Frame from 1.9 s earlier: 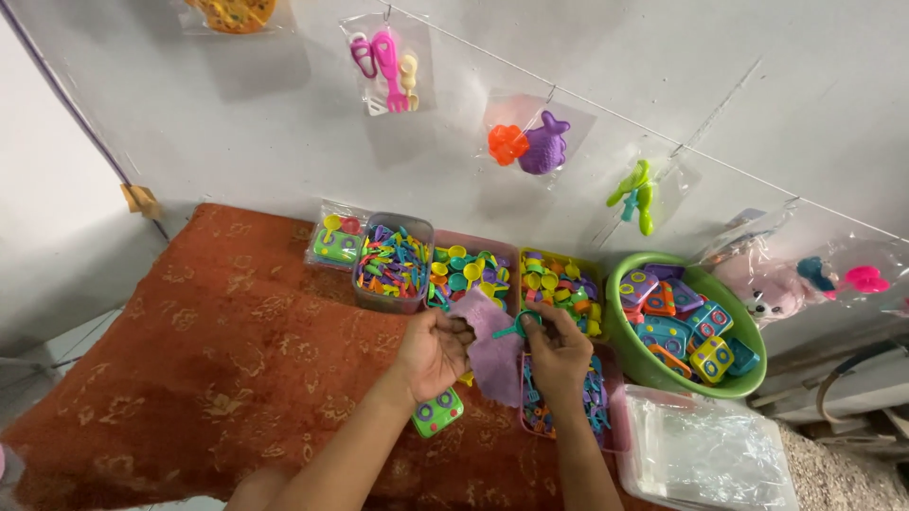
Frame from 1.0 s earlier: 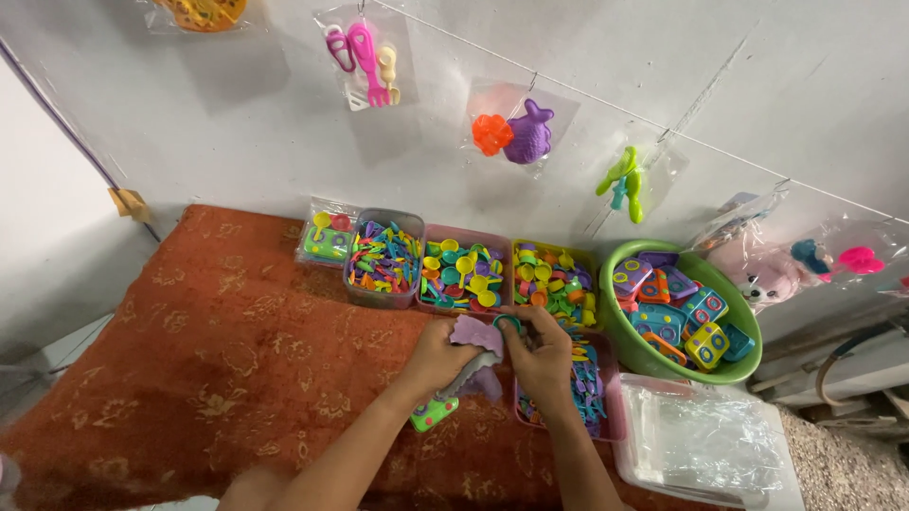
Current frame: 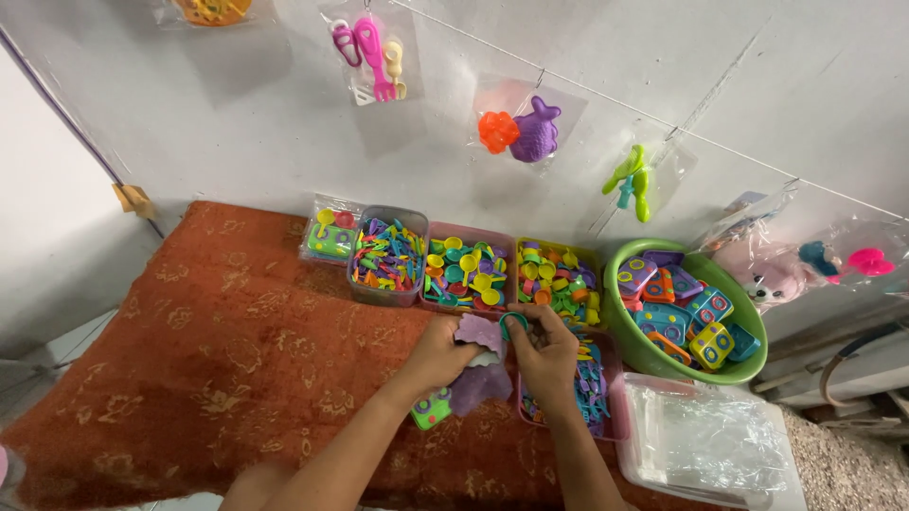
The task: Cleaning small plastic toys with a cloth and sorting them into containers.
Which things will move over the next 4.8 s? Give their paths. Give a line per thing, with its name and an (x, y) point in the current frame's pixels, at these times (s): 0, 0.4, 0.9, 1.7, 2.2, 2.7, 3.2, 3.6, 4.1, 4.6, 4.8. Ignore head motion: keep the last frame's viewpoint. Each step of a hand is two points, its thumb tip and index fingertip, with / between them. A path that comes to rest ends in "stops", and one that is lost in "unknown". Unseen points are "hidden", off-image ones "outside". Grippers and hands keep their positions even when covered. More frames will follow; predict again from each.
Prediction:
purple and grey cloth: (480, 362) (481, 353) (472, 331) (468, 343) (469, 335) (474, 340) (478, 344) (473, 341) (481, 339) stops
teal toy ladle: (513, 324) (508, 311) (491, 320) (486, 333) (484, 335) (481, 337) (488, 330) (488, 329) (489, 327) (478, 332) (479, 332)
left hand: (484, 352)/(493, 338) (482, 341)/(491, 327) (478, 317)/(476, 310) (477, 329)/(464, 346) (481, 336)/(467, 342) (474, 339)/(469, 350) (480, 333)/(474, 352) (483, 342)/(481, 335) (480, 329)/(470, 354) (467, 334)/(462, 346) (469, 334)/(473, 337)
right hand: (511, 322)/(511, 310) (498, 323)/(504, 313) (497, 335)/(503, 310) (494, 341)/(492, 331) (491, 342)/(492, 333) (487, 339)/(492, 327) (492, 334)/(496, 327) (490, 337)/(493, 329) (497, 331)/(499, 324) (488, 336)/(489, 330) (489, 338)/(490, 331)

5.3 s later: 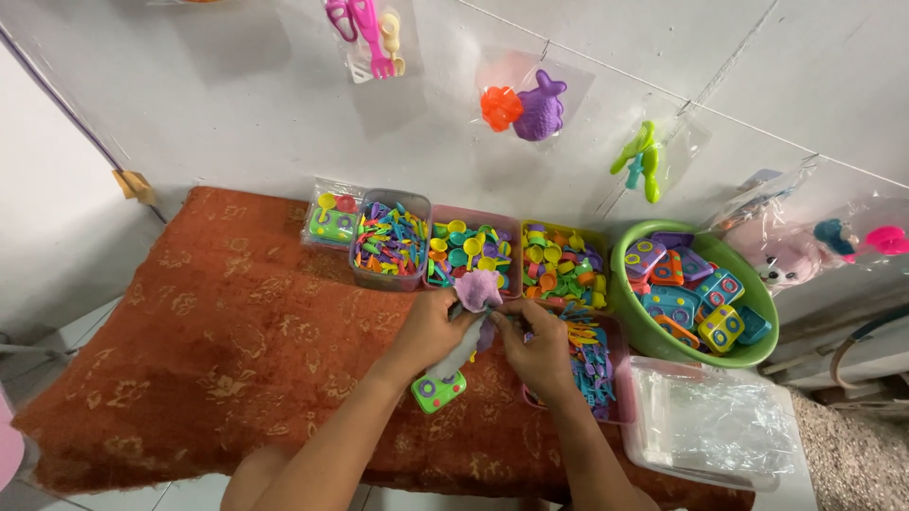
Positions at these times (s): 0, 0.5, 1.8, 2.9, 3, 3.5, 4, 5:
purple and grey cloth: (473, 312) (478, 323) (456, 296) (467, 313) (467, 316) (465, 337) (465, 298) (461, 306)
teal toy ladle: (482, 313) (483, 311) (470, 291) (481, 309) (483, 313) (485, 311) (488, 308) (473, 305)
left hand: (479, 315)/(472, 319) (472, 314)/(478, 321) (468, 300)/(459, 292) (479, 317)/(480, 303) (478, 320)/(480, 311) (487, 319)/(481, 326) (481, 309)/(466, 306) (465, 307)/(454, 322)

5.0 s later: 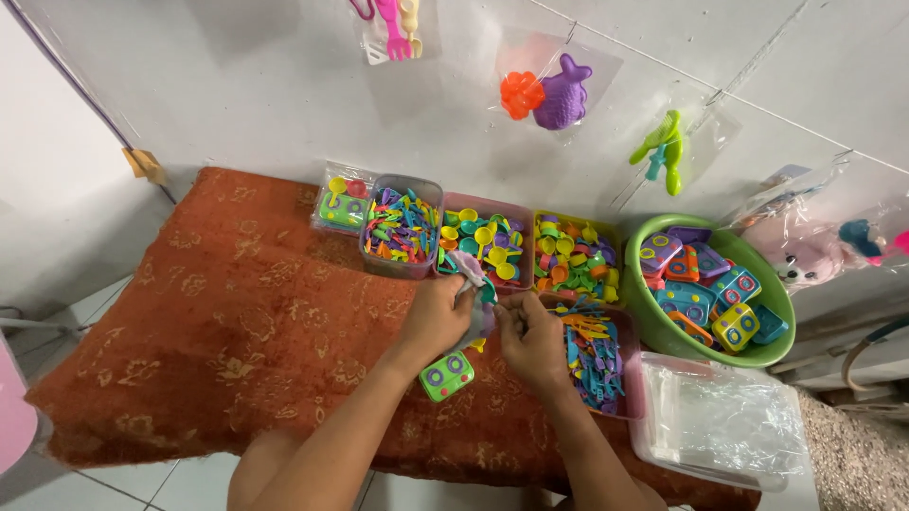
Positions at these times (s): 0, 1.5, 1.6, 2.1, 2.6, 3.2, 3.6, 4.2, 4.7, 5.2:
purple and grey cloth: (473, 295) (389, 231) (380, 233) (277, 237) (305, 242) (388, 264) (467, 291) (492, 300) (487, 295) (489, 304)
teal toy ladle: (487, 295) (451, 319) (442, 331) (433, 337) (433, 337) (433, 337) hidden hidden hidden hidden
left hand: (477, 296)/(465, 311) (302, 201)/(356, 191) (328, 211)/(336, 212) (246, 234)/(264, 227) (271, 238)/(282, 225) (356, 235)/(372, 228) (452, 259)/(469, 272) (479, 270)/(507, 275) (470, 270)/(496, 273) (474, 266)/(493, 275)
right hand: (499, 311)/(499, 310) (476, 327)/(479, 323) (474, 330)/(476, 324) (419, 243)/(418, 235) (412, 222)/(416, 224) (431, 254)/(436, 250) (469, 310)/(460, 301) (510, 307)/(499, 294) (500, 324)/(489, 308) (511, 296)/(501, 300)

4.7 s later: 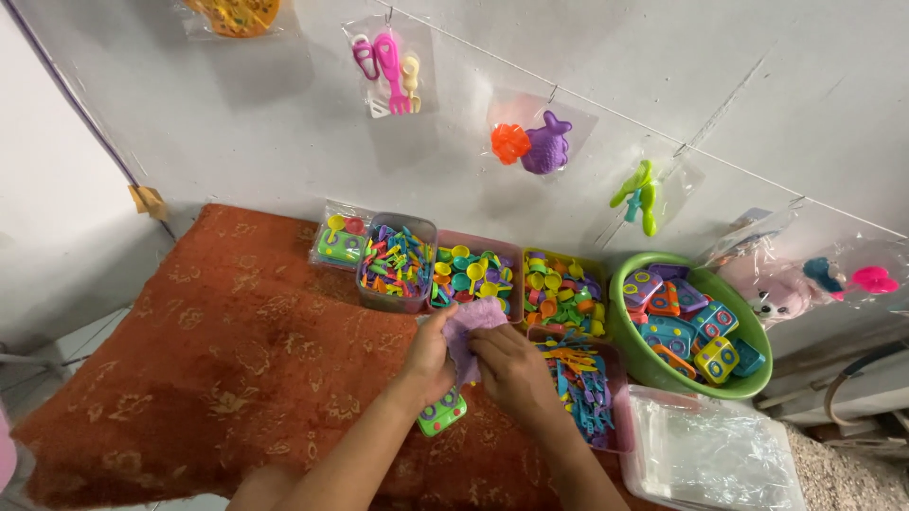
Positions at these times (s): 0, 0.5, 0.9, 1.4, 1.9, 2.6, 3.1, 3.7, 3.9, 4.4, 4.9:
right hand: (480, 361)/(469, 345) (490, 334)/(480, 337) (485, 330)/(476, 334) (475, 336)/(465, 340) (493, 328)/(485, 330) (488, 339)/(479, 340) (478, 355)/(468, 363) (503, 339)/(491, 341) (481, 353)/(473, 360) (488, 341)/(484, 346) (483, 341)/(479, 347)

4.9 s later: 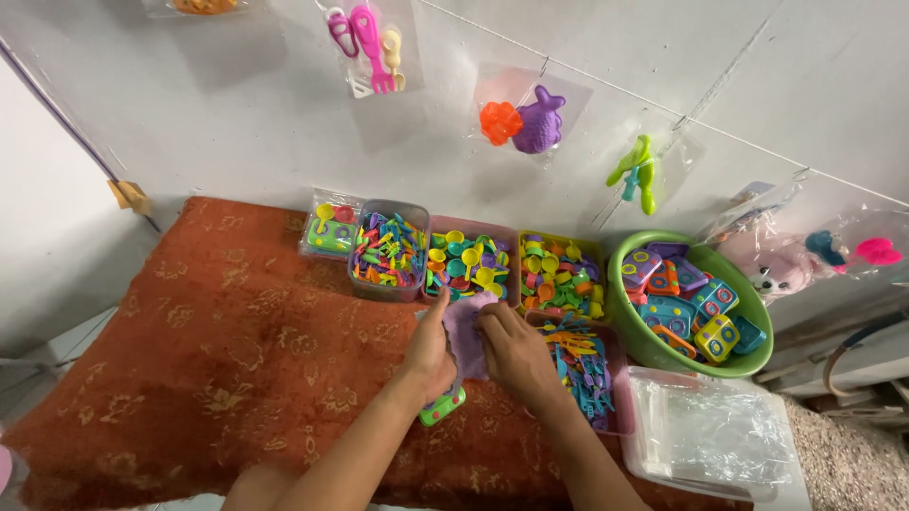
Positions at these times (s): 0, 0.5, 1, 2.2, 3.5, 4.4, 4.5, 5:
right hand: (481, 324)/(478, 330) (484, 326)/(476, 331) (494, 309)/(486, 317) (486, 320)/(475, 326) (492, 325)/(484, 334) (488, 319)/(481, 326) (473, 329)/(465, 336) (478, 319)/(472, 326)

